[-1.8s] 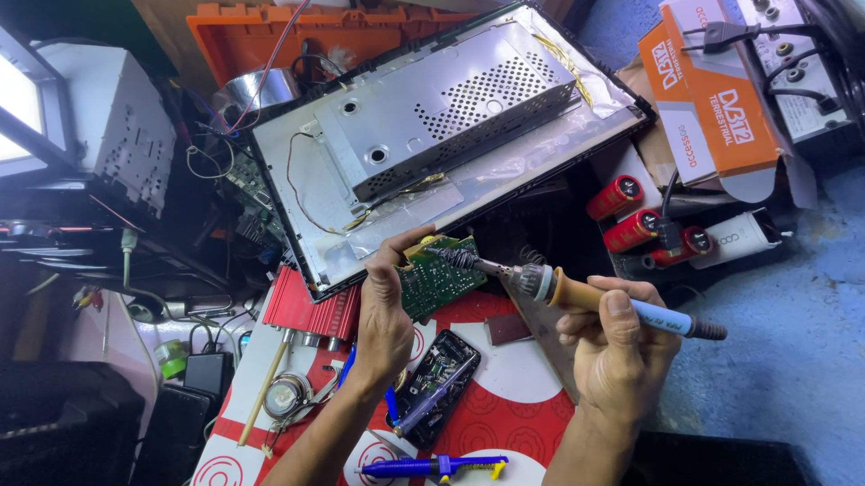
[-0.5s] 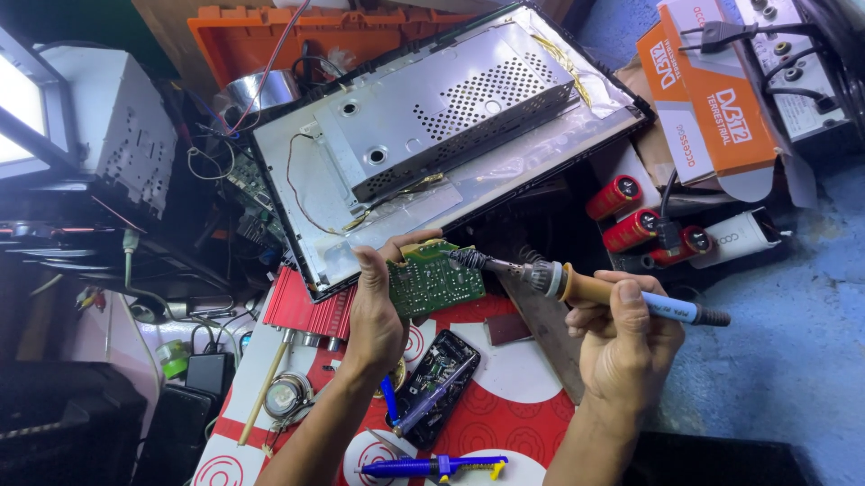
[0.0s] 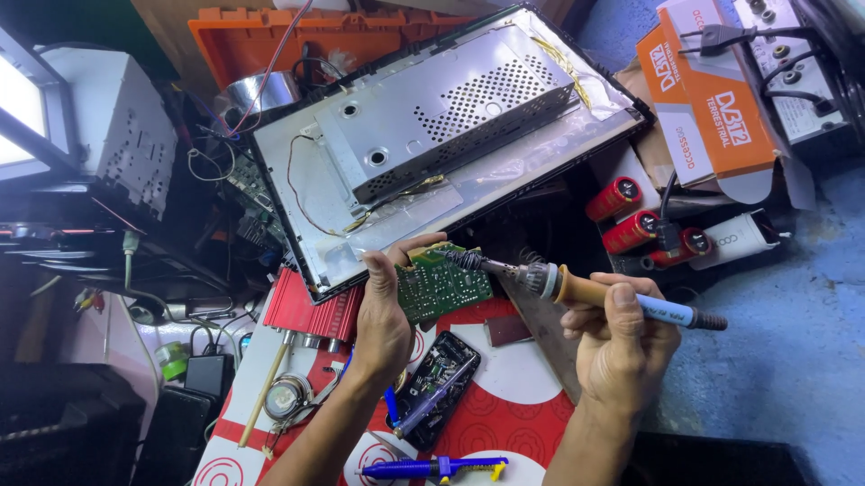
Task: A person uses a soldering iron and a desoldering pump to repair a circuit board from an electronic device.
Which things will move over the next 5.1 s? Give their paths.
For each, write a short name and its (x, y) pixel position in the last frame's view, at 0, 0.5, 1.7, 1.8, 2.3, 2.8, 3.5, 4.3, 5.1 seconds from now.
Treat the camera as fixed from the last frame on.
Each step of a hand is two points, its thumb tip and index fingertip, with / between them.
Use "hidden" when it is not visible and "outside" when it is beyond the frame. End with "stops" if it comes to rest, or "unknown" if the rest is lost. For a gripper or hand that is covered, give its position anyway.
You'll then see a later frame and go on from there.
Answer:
soldering iron with orange and blue handle: (581, 290) (587, 291) (631, 297) (652, 298) (657, 308) (671, 307) (670, 307) (669, 307) (585, 325)
small green circuit board: (443, 285) (440, 280) (447, 271) (462, 301) (479, 392) (511, 405) (506, 392) (449, 357) (442, 361)
left hand: (368, 256)/(444, 239) (362, 251)/(440, 235) (410, 257)/(428, 215) (448, 288)/(459, 253) (505, 433)/(479, 356) (510, 424)/(512, 394) (520, 412)/(491, 361) (467, 371)/(432, 335) (378, 435)/(373, 424)
right hand: (622, 285)/(597, 283) (631, 288)/(605, 286) (685, 309)/(658, 297) (712, 314)/(676, 300) (722, 323)/(683, 305) (737, 318)/(693, 300) (731, 316)/(688, 299) (729, 315)/(689, 300) (623, 318)/(596, 317)

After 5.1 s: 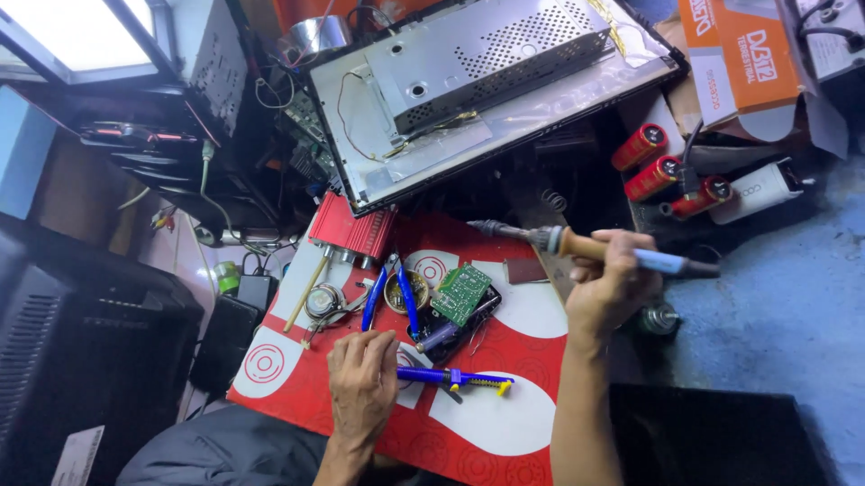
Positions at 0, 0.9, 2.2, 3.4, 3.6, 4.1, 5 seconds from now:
soldering iron with orange and blue handle: (588, 248) (533, 282) (547, 295) (551, 296) (559, 296) (567, 296) (569, 293)
blue and yellow desoldering pump: (446, 378) (448, 374) (391, 246) (414, 253) (410, 266) (424, 281) (427, 283)
left hand: (396, 345)/(392, 336) (439, 354)/(431, 347) (367, 243)/(409, 217) (449, 255)/(433, 237) (433, 271)/(411, 271) (440, 293)/(414, 290) (446, 299)/(424, 282)
right hand: (622, 239)/(599, 243) (533, 295)/(542, 283) (562, 298)/(553, 291) (577, 297)/(563, 294) (583, 296)/(570, 294) (596, 297)/(581, 294) (586, 297)/(585, 296)

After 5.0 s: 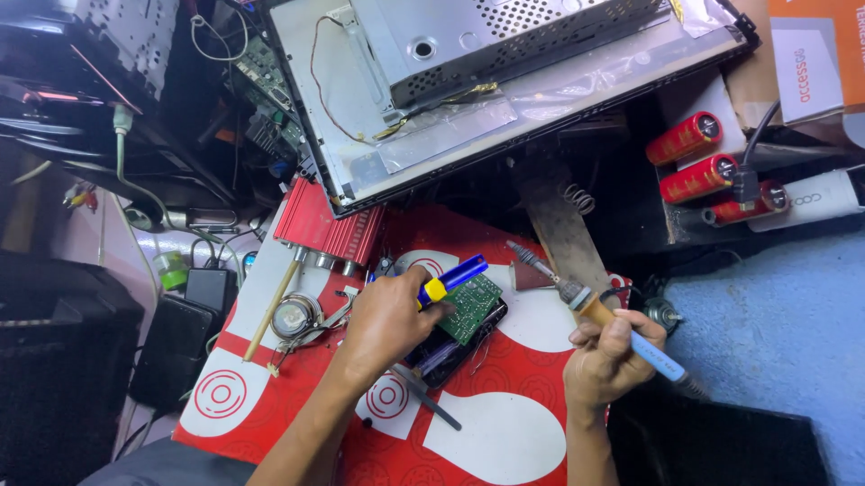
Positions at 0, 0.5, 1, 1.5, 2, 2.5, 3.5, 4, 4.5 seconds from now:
soldering iron with orange and blue handle: (599, 315) (593, 313) (581, 346) (569, 349) (561, 356) (541, 358) (534, 361) (521, 367) (527, 367)
right hand: (622, 323)/(617, 318) (631, 326)/(602, 304) (595, 346)/(587, 342) (581, 349)/(576, 345) (568, 350)/(571, 356) (548, 354)/(550, 354) (539, 359)/(544, 359) (517, 365)/(527, 366) (530, 367)/(539, 368)

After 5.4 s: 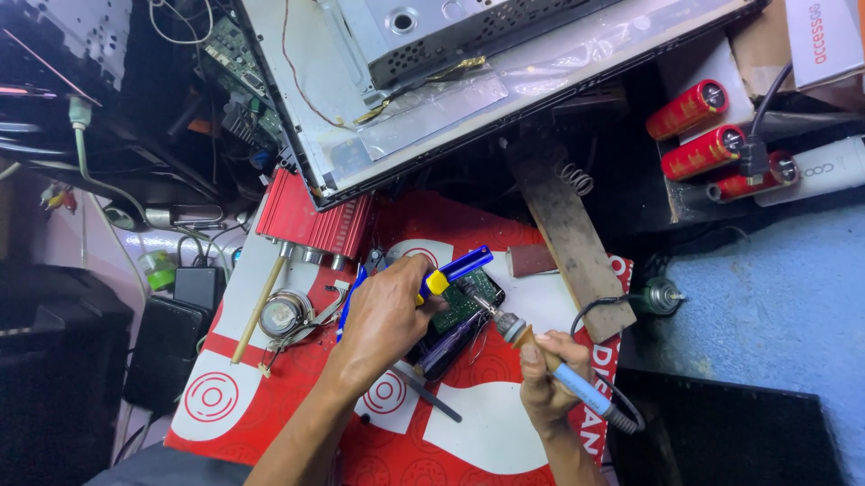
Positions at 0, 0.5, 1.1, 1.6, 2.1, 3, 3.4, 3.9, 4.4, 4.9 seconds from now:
soldering iron with orange and blue handle: (535, 348) (528, 353) (522, 355) (527, 355) (520, 354) (511, 350) stops
blue and yellow desoldering pump: (434, 283) (433, 282) (431, 282) (424, 282) (418, 281) (408, 272) (359, 246) (370, 244) (366, 240) (374, 246)
left hand: (441, 303)/(424, 284) (439, 302)/(424, 283) (442, 304)/(421, 283) (430, 295)/(416, 289) (416, 296)/(402, 295) (433, 274)/(404, 285) (397, 250)/(387, 239) (404, 243)/(396, 237) (397, 239)/(387, 233) (411, 249)/(400, 243)
right hand: (532, 351)/(540, 347) (527, 352)/(534, 349) (520, 353)/(529, 355) (523, 354)/(530, 356) (519, 355)/(526, 354) (509, 350)/(517, 350) stops

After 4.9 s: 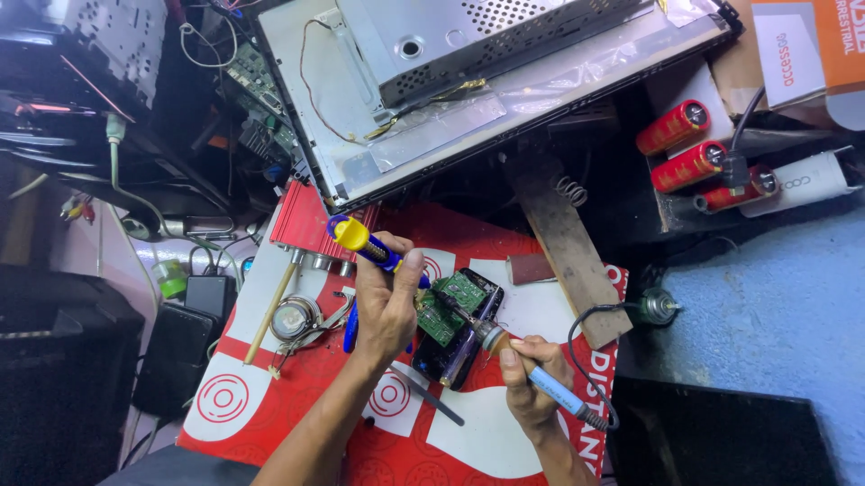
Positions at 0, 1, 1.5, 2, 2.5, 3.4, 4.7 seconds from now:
soldering iron with orange and blue handle: (511, 352) (509, 305) (487, 293) (538, 327) (559, 316) (570, 331) (583, 341)
small green circuit board: (450, 306) (450, 306) (452, 311) (478, 331) (494, 318) (502, 344) (496, 348)
blue and yellow desoldering pump: (380, 252) (350, 271) (348, 269) (387, 266) (425, 280) (427, 301) (429, 298)
left hand: (414, 256)/(404, 250) (270, 261)/(365, 292) (282, 241)/(364, 284) (396, 271)/(406, 273) (461, 294)/(474, 287) (470, 330)/(484, 306) (466, 312)/(489, 304)
right hand: (509, 352)/(515, 353) (442, 358)/(488, 321) (430, 334)/(471, 302) (451, 361)/(516, 344) (463, 353)/(536, 333) (483, 390)/(559, 353) (476, 406)/(574, 357)

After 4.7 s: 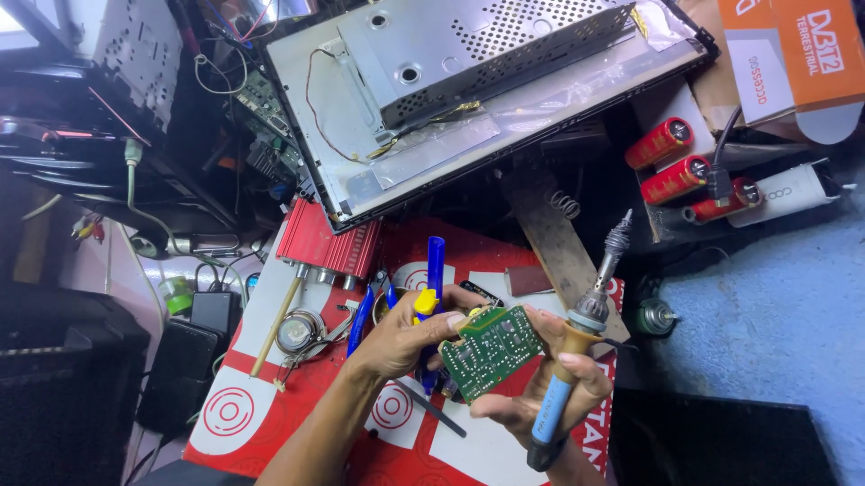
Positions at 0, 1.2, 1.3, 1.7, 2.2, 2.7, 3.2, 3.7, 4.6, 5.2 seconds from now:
soldering iron with orange and blue handle: (576, 344) (577, 360) (576, 359) (577, 355) (571, 358) (566, 352) (577, 345) (578, 338) (562, 325) (528, 311)
small green circuit board: (492, 351) (493, 362) (493, 360) (494, 347) (493, 345) (492, 338) (498, 323) (500, 323) (498, 329) (469, 315)
blue and yellow desoldering pump: (428, 306) (427, 314) (425, 312) (417, 306) (417, 306) (410, 305) (419, 299) (422, 303) (420, 299) (408, 291)
left hand: (463, 319)/(486, 311) (463, 333)/(496, 314) (460, 330)/(495, 309) (458, 329)/(486, 301) (456, 327)/(483, 301) (452, 324)/(476, 294) (462, 326)/(469, 285) (464, 339)/(472, 295) (461, 313)/(460, 322) (444, 294)/(436, 302)
right hand: (475, 410)/(568, 359) (457, 416)/(569, 377) (456, 412)/(564, 381) (460, 398)/(565, 372) (461, 395)/(558, 376) (469, 380)/(552, 369) (491, 368)/(566, 359) (512, 376)/(568, 357) (521, 372)/(557, 342) (475, 341)/(513, 322)

